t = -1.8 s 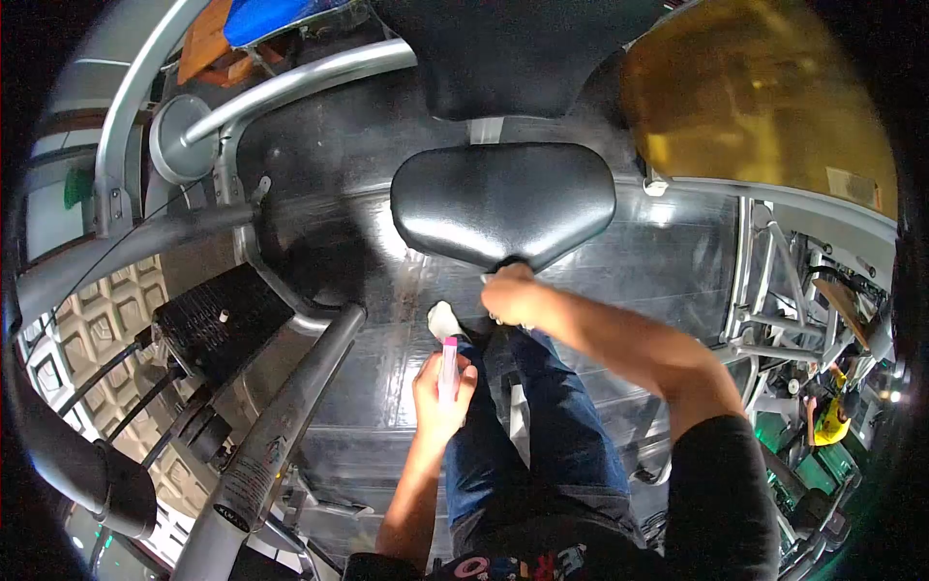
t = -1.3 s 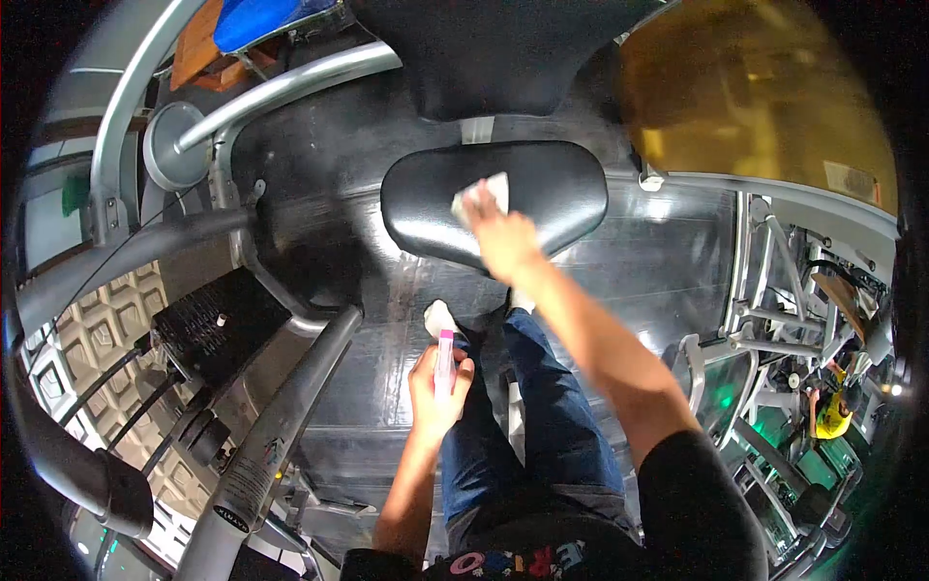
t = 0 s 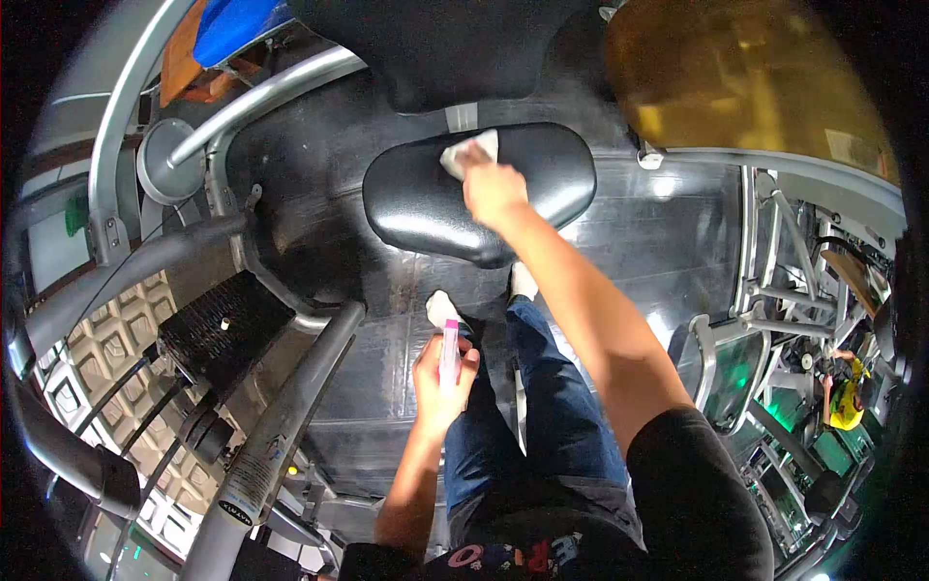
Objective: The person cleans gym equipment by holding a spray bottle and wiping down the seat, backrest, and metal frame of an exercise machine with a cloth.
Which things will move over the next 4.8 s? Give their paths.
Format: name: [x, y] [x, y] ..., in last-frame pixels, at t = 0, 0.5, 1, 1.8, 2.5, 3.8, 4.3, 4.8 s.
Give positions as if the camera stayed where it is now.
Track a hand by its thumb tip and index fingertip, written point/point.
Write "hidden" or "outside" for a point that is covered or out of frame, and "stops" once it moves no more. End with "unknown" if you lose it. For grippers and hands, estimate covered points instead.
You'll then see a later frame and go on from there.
clear spray bottle with pink nozzle: [449, 356] [447, 344] [495, 336] [502, 355] [486, 356] [484, 349] [456, 360] [445, 365]
off-white cleaning cloth: [469, 153] [511, 300] [528, 333] [526, 131] [535, 144] [472, 296] [465, 203] [521, 301]
left hand: [473, 354]/[463, 351] [470, 342]/[462, 334] [515, 337]/[501, 336] [525, 351]/[514, 345] [510, 350]/[498, 343] [506, 346]/[497, 341] [481, 355]/[470, 352] [469, 361]/[460, 357]
right hand: [476, 181]/[467, 162] [528, 310]/[511, 291] [545, 342]/[531, 326] [531, 149]/[523, 131] [546, 151]/[535, 126] [495, 308]/[473, 291] [461, 237]/[452, 214] [529, 298]/[520, 288]

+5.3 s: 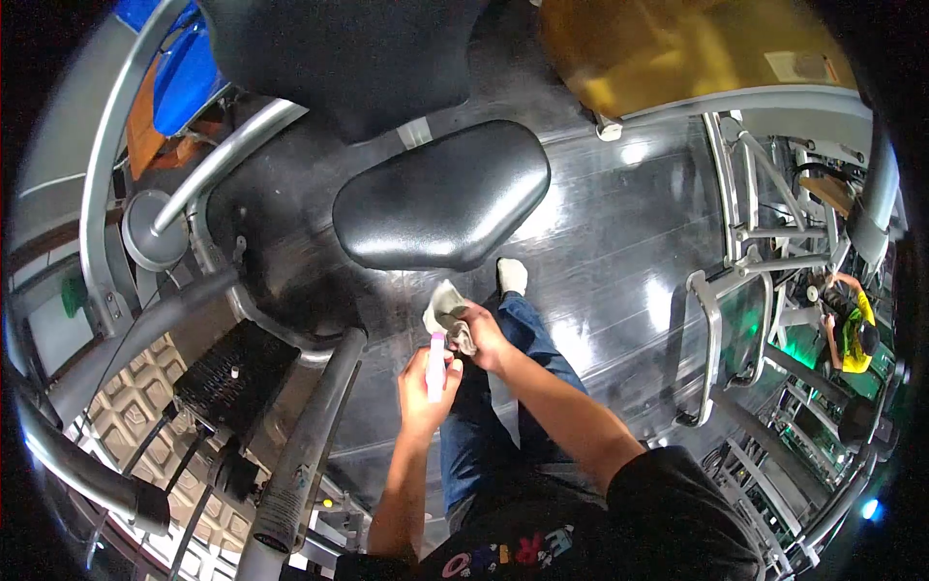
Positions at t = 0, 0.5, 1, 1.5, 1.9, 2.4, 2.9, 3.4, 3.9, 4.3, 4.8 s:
clear spray bottle with pink nozzle: [436, 367] [488, 340] [519, 300] [519, 324] [522, 326] [508, 328] [487, 332] [465, 360] [450, 367] stops
off-white cleaning cloth: [451, 317] [527, 324] [542, 317] [546, 132] [525, 220] [500, 175] [492, 139] [529, 185] [498, 283] [494, 252] [561, 188]
left hand: [454, 365]/[445, 360] [505, 342]/[493, 339] [536, 302]/[525, 298] [538, 322]/[524, 320] [542, 322]/[529, 318] [527, 327]/[514, 321] [508, 327]/[497, 323] [485, 359]/[475, 353] [472, 363]/[462, 358] [469, 370]/[462, 365] [469, 370]/[461, 365]
right hand: [456, 314]/[444, 304] [531, 318]/[524, 314] [547, 318]/[538, 304] [551, 142]/[548, 128] [535, 239]/[522, 214] [508, 204]/[491, 175] [493, 153]/[487, 143] [535, 201]/[532, 177] [512, 294]/[506, 269] [508, 252]/[515, 240] [562, 196]/[564, 190]

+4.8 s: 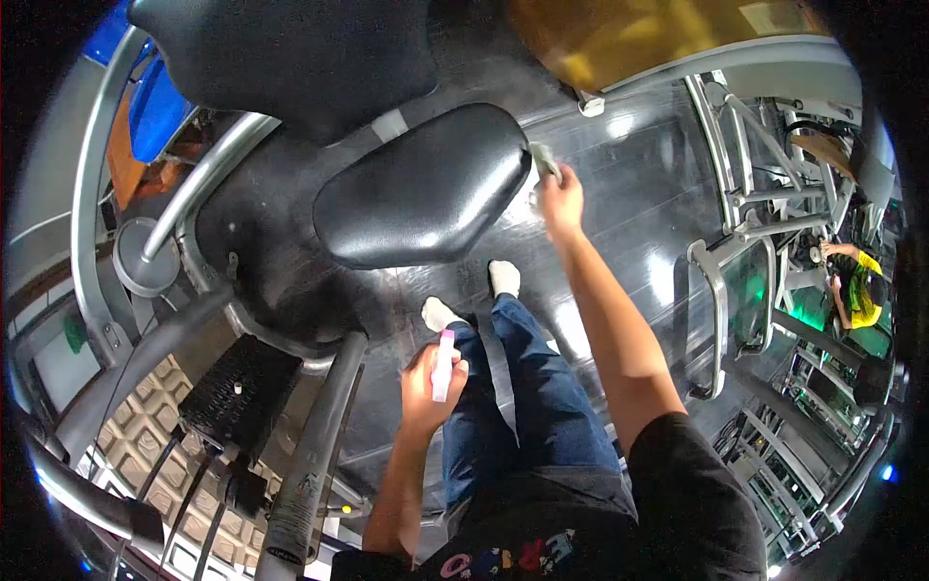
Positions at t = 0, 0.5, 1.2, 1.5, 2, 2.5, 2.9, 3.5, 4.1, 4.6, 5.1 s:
clear spray bottle with pink nozzle: [443, 367] [449, 370] [475, 360] [502, 332] [497, 348] [490, 367] [451, 384] [433, 385] [413, 400] [395, 406] [393, 409]
off-white cleaning cloth: [543, 166] [496, 276] [491, 266] [558, 172] [483, 294] [459, 197] [509, 192] [483, 315] [406, 315] [445, 268] [428, 289]
left hand: [462, 363]/[454, 358] [466, 366]/[460, 359] [490, 354]/[481, 350] [516, 331]/[506, 326] [513, 342]/[502, 337] [510, 361]/[497, 354] [471, 377]/[459, 372] [453, 381]/[444, 374] [431, 396]/[422, 389] [412, 402]/[403, 398] [410, 406]/[401, 404]
right hand: [545, 174]/[546, 167] [502, 271]/[495, 270] [499, 264]/[490, 256] [568, 165]/[561, 158] [500, 294]/[483, 281] [467, 231]/[451, 211] [529, 213]/[518, 186] [496, 319]/[486, 305] [418, 311]/[411, 303] [442, 273]/[451, 260] [433, 292]/[428, 279]

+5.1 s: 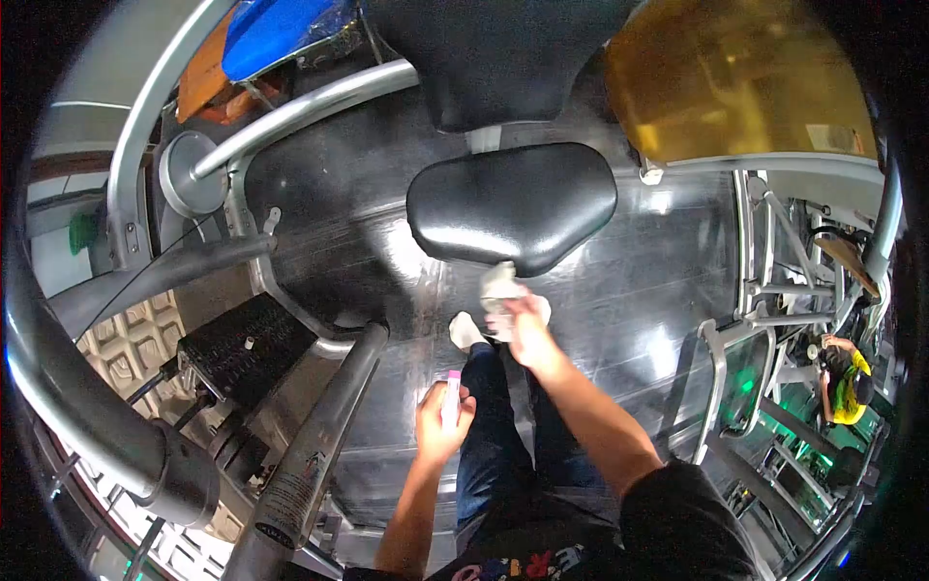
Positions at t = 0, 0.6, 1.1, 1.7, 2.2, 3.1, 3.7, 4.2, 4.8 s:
clear spray bottle with pink nozzle: [451, 399] [462, 397] [466, 388] [451, 376] [470, 403] [568, 350] [580, 367] [590, 358] [589, 376]
off-white cleaning cloth: [501, 295] [393, 228] [411, 199] [417, 253] [583, 258] [597, 290] [562, 267] [570, 228] [610, 232]
left hand: [471, 399]/[461, 396] [479, 394]/[473, 389] [487, 383]/[477, 379] [472, 369]/[463, 364] [489, 400]/[483, 395] [583, 355]/[573, 351] [598, 366]/[593, 358] [608, 360]/[601, 351] [606, 376]/[600, 368]
right hand: [506, 299]/[503, 286] [398, 253]/[384, 242] [412, 226]/[410, 217] [428, 278]/[416, 270] [596, 278]/[589, 267] [608, 292]/[596, 275] [559, 300]/[551, 264] [566, 264]/[556, 229] [617, 223]/[605, 211]

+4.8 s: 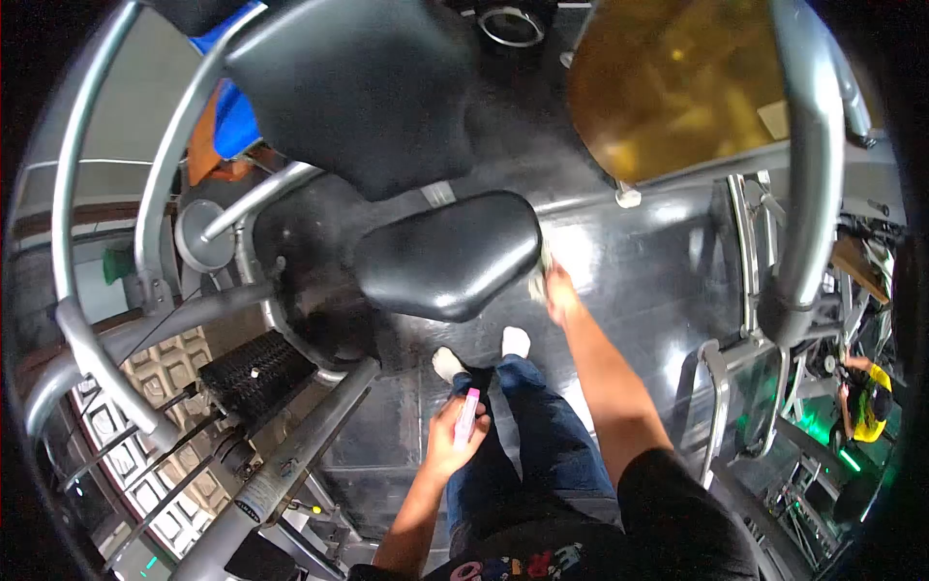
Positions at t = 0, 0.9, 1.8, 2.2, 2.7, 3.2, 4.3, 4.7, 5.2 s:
clear spray bottle with pink nozzle: [466, 418] [296, 459] [123, 432] [57, 212] hidden hidden hidden hidden hidden
off-white cleaning cloth: [539, 275] [427, 381] hidden hidden hidden hidden hidden hidden hidden
left hand: [485, 419]/[478, 412] [334, 454]/[314, 439] [112, 392]/[93, 361] [66, 159]/[70, 149] unknown
right hand: [545, 265]/[533, 254] [470, 407]/[407, 312] unknown

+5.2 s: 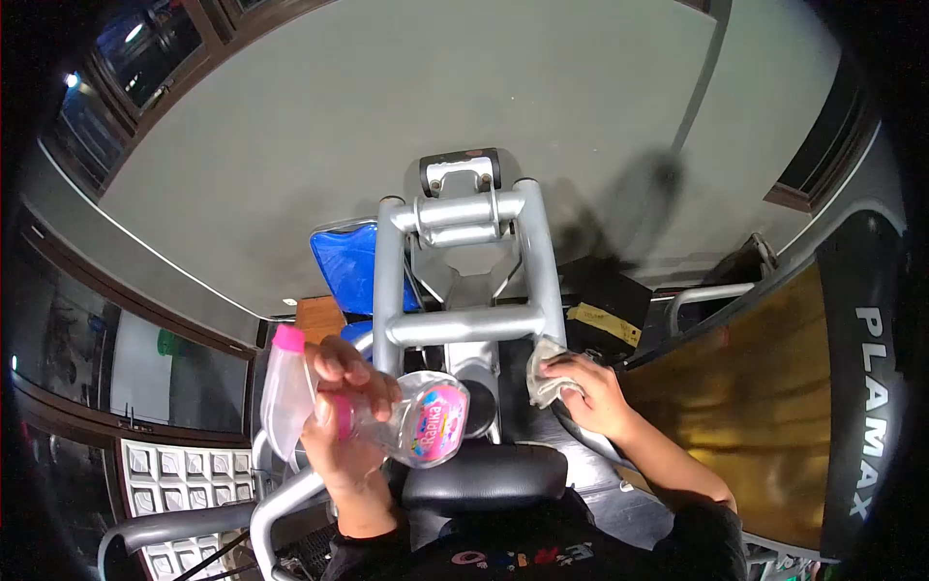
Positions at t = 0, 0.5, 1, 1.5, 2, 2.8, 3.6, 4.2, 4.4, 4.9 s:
clear spray bottle with pink nozzle: [377, 414] [364, 347] [376, 327] [357, 341] [380, 333] [394, 321] [371, 307] [373, 312] [369, 312] [365, 316]
off-white cleaning cloth: [549, 372] [546, 331] [555, 277] [531, 295] [526, 304] [534, 288] [458, 205] [456, 204] [432, 207] [429, 209]
left hand: [312, 405]/[328, 366] [369, 353]/[365, 334] [408, 329]/[399, 320] [376, 340]/[365, 340] [403, 333]/[391, 330] [413, 320]/[397, 313] [394, 302]/[380, 295] [395, 305]/[380, 300] [391, 305]/[378, 299] [388, 309]/[375, 304]
right hand: [568, 385]/[550, 371] [564, 346]/[552, 329] [574, 284]/[565, 265] [553, 300]/[541, 281] [546, 311]/[533, 296] [553, 293]/[542, 277] [481, 234]/[456, 217] [479, 226]/[461, 217] [451, 223]/[430, 214] [447, 219]/[425, 210]

